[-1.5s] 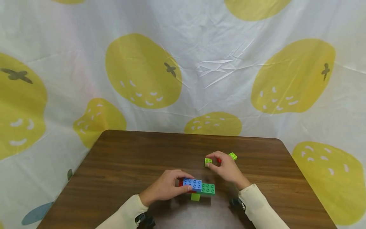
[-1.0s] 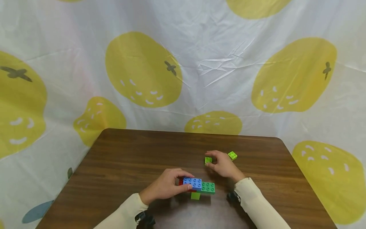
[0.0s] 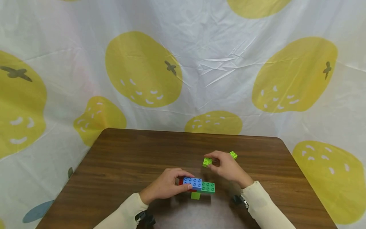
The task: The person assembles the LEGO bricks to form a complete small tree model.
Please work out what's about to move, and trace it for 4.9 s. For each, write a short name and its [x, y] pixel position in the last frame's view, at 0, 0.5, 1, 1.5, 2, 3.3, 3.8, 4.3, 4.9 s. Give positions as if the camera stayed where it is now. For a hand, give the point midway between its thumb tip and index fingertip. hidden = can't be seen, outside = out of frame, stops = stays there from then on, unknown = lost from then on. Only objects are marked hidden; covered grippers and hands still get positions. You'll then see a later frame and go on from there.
lime green square LEGO brick: [208, 162] [209, 171] [209, 183] stops
right hand: [206, 159] [209, 167] [208, 180] [205, 181] [205, 181] [213, 164] [217, 158] stops

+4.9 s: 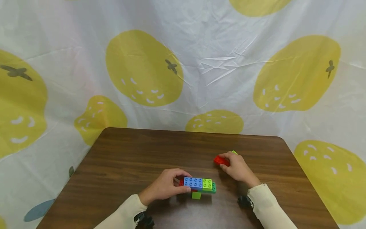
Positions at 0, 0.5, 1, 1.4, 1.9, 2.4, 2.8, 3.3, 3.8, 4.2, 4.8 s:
red rectangular LEGO brick: [222, 161] [216, 162] [209, 168] [203, 175] [198, 180] stops
right hand: [220, 158] [214, 160] [207, 165] [200, 172] [197, 176] [197, 177] [197, 177] [197, 178] [195, 179] [200, 168] [215, 153]

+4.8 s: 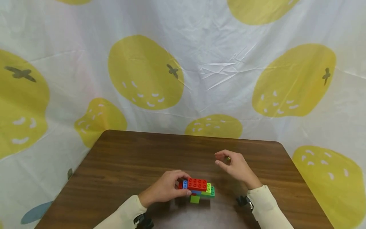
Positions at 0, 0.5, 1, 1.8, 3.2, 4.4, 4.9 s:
lime green square LEGO brick: [229, 159] [231, 160] [232, 158] [230, 157] [209, 163] [198, 180] [198, 181]
right hand: [215, 156] [229, 149] [230, 153] [227, 152] [207, 160] [196, 177] [196, 178]

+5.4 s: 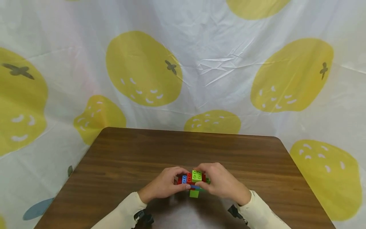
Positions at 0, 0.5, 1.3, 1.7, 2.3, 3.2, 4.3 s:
multicolored LEGO tree model: [195, 188] [193, 188] [194, 187] [194, 186] [194, 184] [197, 173] [195, 166]
lime green square LEGO brick: hidden hidden [206, 184] [205, 183] [204, 181] [205, 168] [202, 162]
red rectangular LEGO brick: [193, 181] [193, 181] [195, 181] [195, 179] [195, 174] [196, 162] [195, 157]
lime green square LEGO brick: [197, 176] [196, 176] [196, 176] [195, 173] [195, 168] [196, 157] [195, 153]
left hand: [193, 177] [192, 177] [190, 177] [190, 175] [189, 175] [190, 165] [190, 158]
right hand: [196, 175] [195, 174] [202, 178] [203, 176] [202, 175] [204, 166] [201, 160]

